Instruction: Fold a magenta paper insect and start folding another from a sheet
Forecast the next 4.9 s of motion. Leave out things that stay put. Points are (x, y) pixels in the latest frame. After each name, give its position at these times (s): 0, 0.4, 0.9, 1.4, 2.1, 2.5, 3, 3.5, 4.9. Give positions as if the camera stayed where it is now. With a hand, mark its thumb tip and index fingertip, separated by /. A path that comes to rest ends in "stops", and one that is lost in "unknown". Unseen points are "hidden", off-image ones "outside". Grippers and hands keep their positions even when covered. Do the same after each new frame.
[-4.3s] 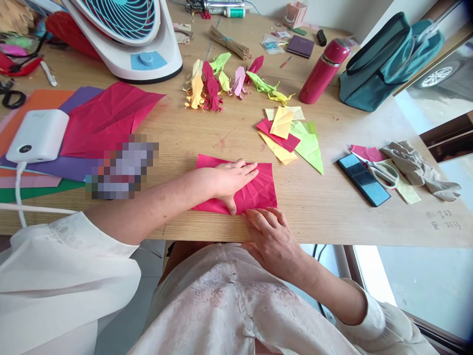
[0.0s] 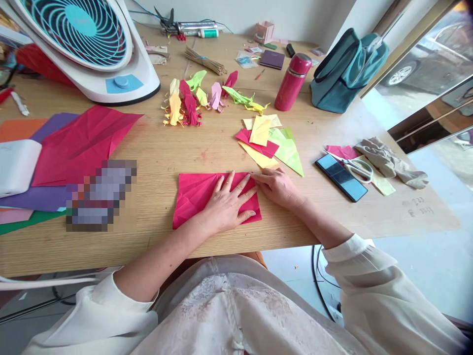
left hand: (254, 213)/(257, 188) (253, 212)/(255, 189) (257, 231)/(260, 197) (257, 252)/(264, 211) (261, 270)/(270, 221) (263, 287)/(272, 235) (272, 259)/(268, 209) (267, 277)/(261, 224) (179, 231)/(171, 225)
right hand: (259, 181)/(248, 176) (259, 181)/(248, 176) (258, 181)/(249, 176) (260, 181)/(249, 175) (259, 181)/(249, 175) (259, 180)/(249, 175) (258, 180)/(249, 175) (260, 180)/(250, 176) (216, 190)/(205, 186)

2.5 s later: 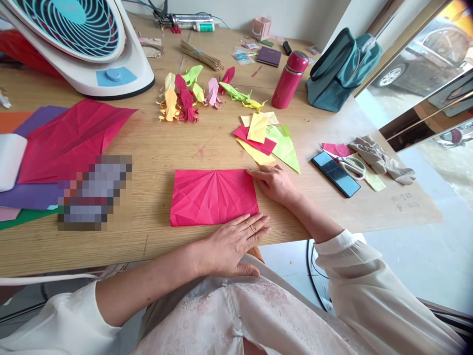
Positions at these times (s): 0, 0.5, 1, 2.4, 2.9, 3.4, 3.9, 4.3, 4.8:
left hand: (262, 281)/(270, 231) (271, 253)/(266, 206) (266, 271)/(259, 220) (177, 228)/(169, 222) (175, 226)/(173, 228) (167, 222)/(166, 231) (234, 218)/(236, 220) (250, 241)/(238, 209) (236, 242)/(221, 208)
right hand: (257, 178)/(247, 173) (256, 178)/(247, 172) (257, 177)/(248, 173) (214, 187)/(203, 183) (214, 186)/(203, 182) (214, 187)/(202, 181) (217, 184)/(201, 181) (221, 183)/(202, 180) (215, 186)/(202, 181)

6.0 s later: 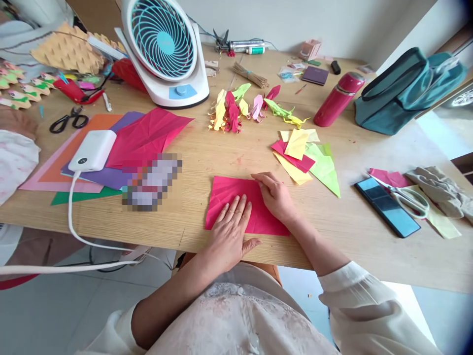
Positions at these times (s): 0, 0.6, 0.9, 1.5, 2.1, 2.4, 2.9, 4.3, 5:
magenta paper sheet: (248, 205) (245, 204) (250, 207) (248, 207) (252, 220) (253, 220) (260, 181) (270, 175) (243, 200)
left hand: (259, 238)/(250, 204) (234, 208)/(224, 179) (248, 172)/(248, 157) (243, 162)/(243, 164) (245, 205)/(243, 187) (244, 190)/(251, 179) (244, 169)/(244, 160) (234, 167)/(250, 166) (253, 197)/(254, 180)
right hand: (261, 183)/(249, 178) (254, 194)/(260, 175) (262, 197)/(266, 183) (267, 186)/(270, 189) (268, 191)/(265, 186) (265, 189)/(263, 183) (282, 170)/(287, 178) (293, 170)/(291, 166) (252, 227)/(251, 227)

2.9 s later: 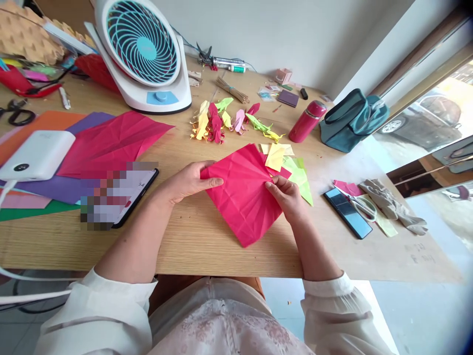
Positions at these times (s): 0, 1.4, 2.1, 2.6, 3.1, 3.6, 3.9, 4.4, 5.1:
magenta paper sheet: (245, 192) (255, 188) (227, 212) (229, 214) (228, 212) (230, 218) (232, 217) (236, 236) (234, 203)
left hand: (230, 181)/(230, 171) (222, 180)/(237, 179) (237, 207)/(238, 191) (236, 217)/(237, 194) (214, 201)/(209, 181) (217, 206)/(216, 185) (226, 219)/(230, 198) (225, 230)/(228, 207) (218, 170)/(216, 174)
right hand: (266, 182)/(269, 189) (276, 182)/(274, 178) (237, 239)/(236, 239) (228, 210)/(231, 188) (242, 206)/(250, 187) (244, 215)/(254, 195) (244, 216)/(254, 195) (229, 207)/(234, 196) (252, 180)/(254, 187)

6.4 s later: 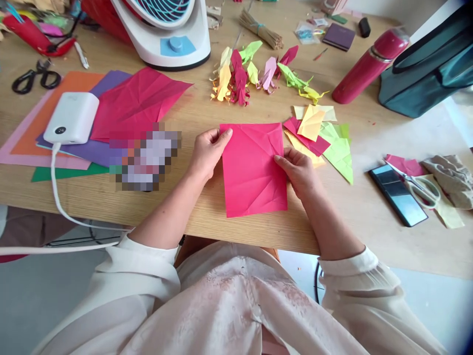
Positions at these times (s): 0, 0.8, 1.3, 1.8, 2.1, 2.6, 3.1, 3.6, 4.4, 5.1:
magenta paper sheet: (253, 169) (255, 158) (255, 187) (254, 186) (254, 194) (251, 192) (253, 193) (243, 197) (236, 187) (230, 182)
left hand: (234, 130)/(225, 145) (242, 139)/(235, 148) (255, 164)/(258, 159) (256, 182)/(264, 165) (268, 180)/(271, 165) (264, 169)/(259, 145) (261, 168)/(262, 147) (272, 187)/(265, 163) (261, 157)/(253, 134) (265, 166)/(253, 144)
right hand: (274, 155)/(278, 157) (275, 153)/(276, 150) (275, 169)/(270, 154) (250, 205)/(260, 177) (263, 203)/(267, 182) (261, 203)/(272, 179) (267, 215)/(278, 190) (256, 244)/(270, 211) (244, 248)/(259, 216) (250, 234)/(260, 203)

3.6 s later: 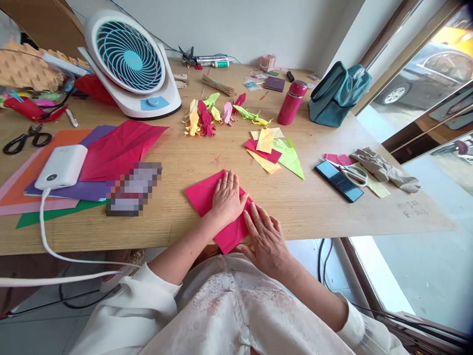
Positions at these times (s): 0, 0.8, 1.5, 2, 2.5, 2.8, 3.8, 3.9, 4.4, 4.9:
magenta paper sheet: (221, 206) (215, 199) (209, 196) (209, 193) (209, 203) stops
left hand: (245, 194)/(235, 176) (232, 172)/(223, 156) (236, 179)/(224, 164) (232, 172)/(227, 157) (225, 181)/(223, 170) (226, 186)/(223, 172) stops
right hand: (237, 245)/(244, 213) (229, 252)/(236, 220) (230, 236)/(235, 208) (220, 242)/(227, 210) (236, 223)/(230, 216) (225, 169)/(220, 167) (220, 156)/(217, 158) (220, 156)/(216, 158) (221, 150)/(221, 148) (239, 149)/(233, 147)

